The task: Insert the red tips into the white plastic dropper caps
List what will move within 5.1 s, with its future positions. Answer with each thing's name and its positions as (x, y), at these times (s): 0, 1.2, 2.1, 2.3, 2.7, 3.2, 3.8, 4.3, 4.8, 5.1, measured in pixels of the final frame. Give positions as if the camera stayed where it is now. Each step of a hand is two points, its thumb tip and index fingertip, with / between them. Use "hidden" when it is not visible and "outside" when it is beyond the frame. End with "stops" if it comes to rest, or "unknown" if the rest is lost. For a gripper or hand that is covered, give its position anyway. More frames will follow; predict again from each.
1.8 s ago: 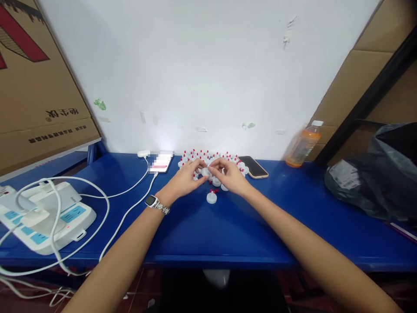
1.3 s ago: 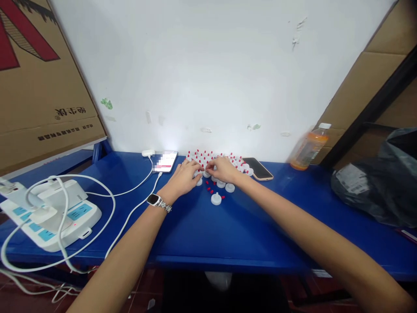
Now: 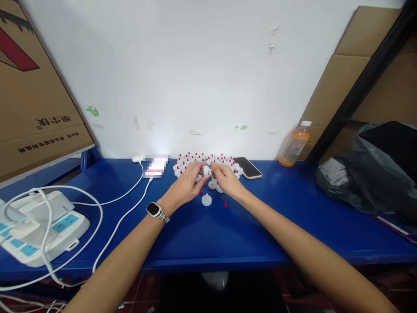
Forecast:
white dropper cap: (207, 170) (198, 179) (197, 195) (193, 195) stops
white dropper cap: (189, 183) (189, 183) (189, 183) (189, 183) (190, 184) (186, 192) stops
white dropper cap: (212, 184) (212, 184) (211, 185) (211, 185) (211, 186) (210, 193) stops
small red tip: (225, 204) (222, 197) hidden hidden hidden hidden hidden hidden hidden hidden
small red tip: (246, 193) (246, 193) (246, 193) (246, 193) hidden hidden hidden hidden (243, 191) (225, 181)
left hand: (210, 177)/(210, 168) (203, 183)/(200, 177) (200, 192)/(198, 192) (199, 193)/(195, 194) (190, 179)/(191, 173) (191, 187)/(187, 188) (192, 179)/(189, 181) (194, 178)/(192, 180) (210, 177)/(206, 182) (201, 171)/(199, 176)
right hand: (210, 161)/(215, 176) (224, 198)/(219, 195) (207, 196)/(207, 196) (204, 193)/(202, 193) (213, 184)/(212, 183) (213, 191)/(212, 193) (224, 191)/(219, 189) (235, 179)/(227, 176) (244, 193)/(243, 194) (226, 184)/(226, 185)

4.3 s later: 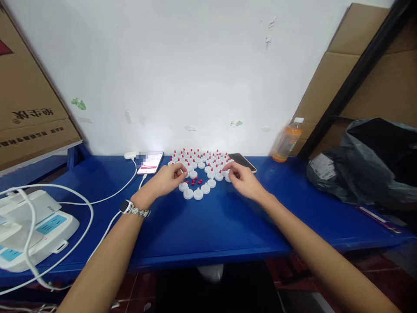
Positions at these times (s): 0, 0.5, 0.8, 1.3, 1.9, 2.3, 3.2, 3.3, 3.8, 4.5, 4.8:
white dropper cap: hidden hidden hidden hidden (181, 166) (193, 163) (194, 164) (199, 167) hidden hidden hidden
white dropper cap: hidden hidden hidden hidden hidden hidden hidden hidden (176, 175) (188, 166) (191, 165)
small red tip: hidden (238, 187) (221, 177) hidden hidden hidden hidden hidden hidden hidden hidden
left hand: (189, 174)/(187, 177) (206, 174)/(202, 178) (196, 167)/(194, 172) (180, 168)/(182, 169) (186, 170)/(184, 162) (198, 170)/(199, 158) (193, 173)/(190, 165) (182, 166)/(183, 164) (176, 170)/(177, 171) (194, 171)/(193, 162) (194, 170)/(197, 161)
right hand: (231, 175)/(223, 172) (239, 189)/(238, 190) (221, 180)/(222, 181) (195, 170)/(194, 168) (184, 160)/(186, 164) (197, 158)/(199, 171) (198, 164)/(197, 165) (201, 164)/(200, 167) (192, 167)/(194, 167) (190, 163)/(195, 169) (194, 159)/(200, 172)

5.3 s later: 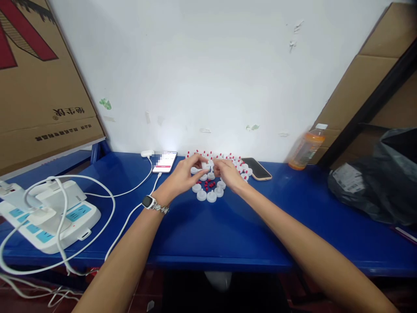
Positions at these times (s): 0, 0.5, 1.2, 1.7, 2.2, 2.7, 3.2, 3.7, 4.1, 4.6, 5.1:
white dropper cap: (206, 166) (214, 169) hidden hidden hidden hidden hidden hidden hidden hidden hidden
white dropper cap: hidden hidden hidden (200, 161) (210, 165) (202, 165) (216, 165) (218, 173) hidden hidden hidden
white dropper cap: hidden hidden hidden hidden hidden hidden hidden hidden hidden (225, 174) (215, 166)
left hand: (207, 170)/(207, 163) (197, 174)/(196, 172) (199, 176)/(199, 175) (200, 168)/(198, 157) (215, 174)/(214, 161) (206, 167)/(205, 163) (213, 173)/(211, 165) (211, 173)/(211, 172) (212, 173)/(212, 173) (213, 173)/(212, 172) (217, 173)/(217, 162)
right hand: (214, 159)/(221, 169) (213, 169)/(214, 175) (210, 162)/(211, 164) (203, 155)/(205, 159) (215, 159)/(219, 173) (215, 169)/(222, 178) (219, 164)/(218, 166) (218, 171)/(216, 174) (225, 164)/(223, 164) (226, 170)/(231, 174) (219, 161)/(222, 175)

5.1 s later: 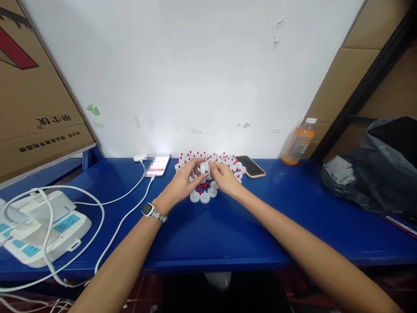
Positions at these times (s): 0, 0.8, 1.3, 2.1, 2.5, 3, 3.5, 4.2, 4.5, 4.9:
white dropper cap: (205, 167) (189, 161) (202, 171) (208, 175) hidden hidden hidden hidden hidden hidden
left hand: (206, 174)/(207, 162) (195, 165)/(194, 158) (206, 177)/(204, 168) (192, 183)/(190, 185) (195, 165)/(194, 166) (204, 165)/(202, 177) (201, 175)/(199, 179) (197, 175)/(196, 175) (184, 182)/(182, 183) (187, 187)/(188, 188)
right hand: (208, 161)/(212, 176) (211, 160)/(220, 174) (206, 168)/(207, 168) (211, 169)/(210, 168) (198, 174)/(196, 172) (205, 167)/(204, 172) (210, 172)/(211, 169) (196, 177)/(195, 178) (203, 172)/(203, 174) (202, 175)/(203, 182)

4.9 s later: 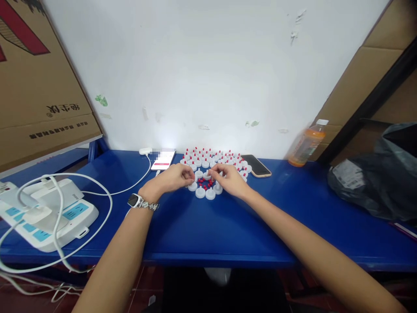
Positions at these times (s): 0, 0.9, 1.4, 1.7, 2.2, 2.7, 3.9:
white dropper cap: hidden (203, 158) (211, 163) (197, 158) (210, 162) hidden hidden
white dropper cap: hidden hidden hidden hidden hidden (198, 163) (211, 162)
left hand: (194, 183)/(195, 183) (205, 167)/(202, 154) (217, 168)/(216, 162) (202, 160)/(200, 157) (207, 170)/(203, 160) (190, 162)/(191, 163) (215, 167)/(213, 161)
right hand: (210, 171)/(210, 178) (205, 151)/(209, 157) (216, 153)/(220, 169) (214, 166)/(220, 173) (212, 160)/(212, 161) (197, 159)/(200, 157) (218, 154)/(220, 170)

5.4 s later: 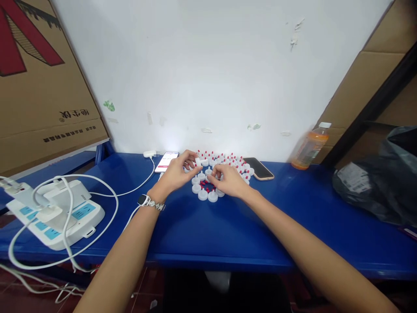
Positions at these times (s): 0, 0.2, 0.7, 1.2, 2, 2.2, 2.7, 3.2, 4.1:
white dropper cap: hidden hidden hidden (195, 167) (209, 166) (211, 165) (204, 162) (203, 168) hidden
left hand: (202, 168)/(199, 159) (205, 172)/(202, 164) (186, 168)/(186, 169) (188, 173)/(190, 172) (213, 172)/(212, 162) (215, 171)/(214, 162) (201, 152)/(203, 170) (202, 171)/(200, 164) (188, 175)/(184, 167)
right hand: (209, 176)/(215, 179) (208, 164)/(208, 165) (204, 163)/(203, 164) (194, 162)/(197, 164) (213, 158)/(216, 172) (216, 156)/(219, 171) (220, 155)/(222, 170) (206, 166)/(207, 166) (184, 165)/(191, 165)

